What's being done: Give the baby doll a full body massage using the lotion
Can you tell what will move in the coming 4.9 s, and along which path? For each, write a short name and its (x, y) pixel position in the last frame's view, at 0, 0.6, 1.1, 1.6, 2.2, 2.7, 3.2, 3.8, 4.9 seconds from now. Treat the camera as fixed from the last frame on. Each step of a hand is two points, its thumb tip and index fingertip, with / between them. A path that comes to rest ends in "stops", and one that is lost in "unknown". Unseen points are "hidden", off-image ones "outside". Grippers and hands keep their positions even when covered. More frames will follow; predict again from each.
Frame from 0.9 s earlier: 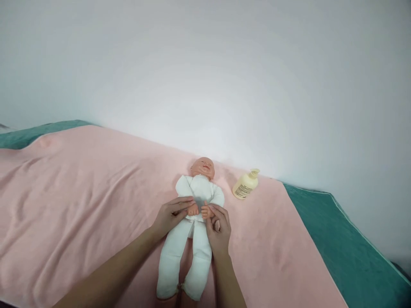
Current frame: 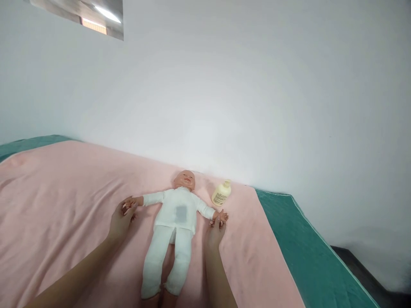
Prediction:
left hand: (137, 203)/(134, 199) (134, 207)/(128, 205) (166, 212)/(166, 205) (170, 219)/(178, 215) (135, 204)/(132, 199) (128, 206)/(125, 208) (170, 211)/(173, 204) (148, 202)/(147, 191) (150, 195)/(146, 188)
right hand: (219, 215)/(220, 212) (217, 217)/(217, 214) (196, 217)/(201, 211) (183, 222)/(183, 209) (217, 217)/(221, 217) (217, 217)/(218, 222) (192, 213)/(197, 205) (207, 214)/(213, 208) (205, 208)/(212, 201)

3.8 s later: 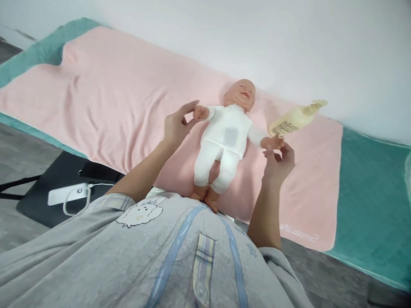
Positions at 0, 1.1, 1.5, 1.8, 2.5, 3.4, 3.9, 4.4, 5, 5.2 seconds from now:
left hand: (198, 118)/(195, 104) (200, 109)/(194, 99) (224, 146)/(227, 136) (223, 146)/(227, 132) (176, 119)/(172, 116) (222, 76)/(220, 82) (219, 89)/(218, 97) (214, 86)/(213, 92) (200, 85)/(194, 91) (196, 106)/(191, 104)
right hand: (267, 146)/(278, 141) (271, 139)/(283, 132) (240, 143)/(240, 132) (238, 147)/(235, 136) (286, 154)/(278, 156) (274, 96)/(275, 97) unknown

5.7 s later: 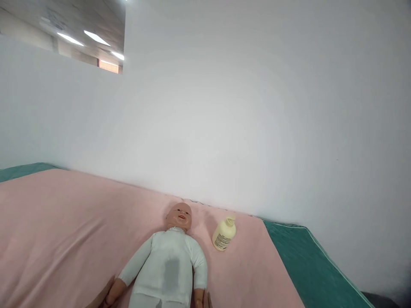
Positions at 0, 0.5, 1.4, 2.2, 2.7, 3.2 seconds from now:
left hand: (139, 252)/(132, 241) (122, 259)/(119, 241) (161, 212)/(157, 224) (148, 223)/(145, 221) unknown
right hand: (180, 204)/(176, 201) (207, 261)/(209, 252) (196, 217)/(199, 215) (205, 239)/(206, 232) unknown

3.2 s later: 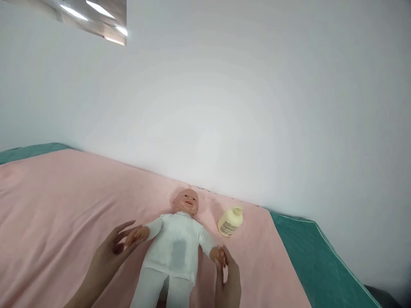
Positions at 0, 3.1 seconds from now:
left hand: (138, 237)/(133, 224) (168, 197)/(163, 208)

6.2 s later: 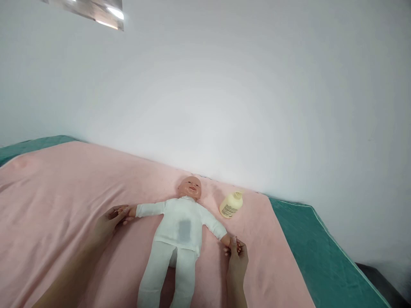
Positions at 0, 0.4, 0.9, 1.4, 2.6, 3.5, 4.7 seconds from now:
right hand: (236, 238)/(229, 241) (234, 235)/(234, 231) (233, 236)/(229, 243) (234, 237)/(231, 237) (230, 235)/(229, 240) (229, 227)/(231, 223) (237, 239)/(235, 236)

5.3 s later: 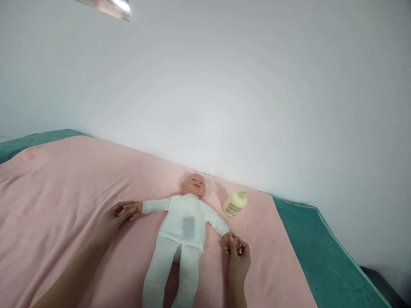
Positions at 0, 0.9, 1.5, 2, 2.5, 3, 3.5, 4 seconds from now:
left hand: (135, 207)/(135, 202) (134, 205)/(135, 199) (129, 213)/(119, 200) outside/(114, 298) outside outside/(114, 306) outside/(136, 294) (165, 260)/(168, 234)
right hand: (233, 236)/(234, 240) (235, 235)/(237, 235) (237, 238)/(237, 235) (235, 239)/(236, 235) (235, 239)/(236, 234) (236, 241)/(237, 234) (232, 241)/(236, 231) (191, 245)/(185, 232)

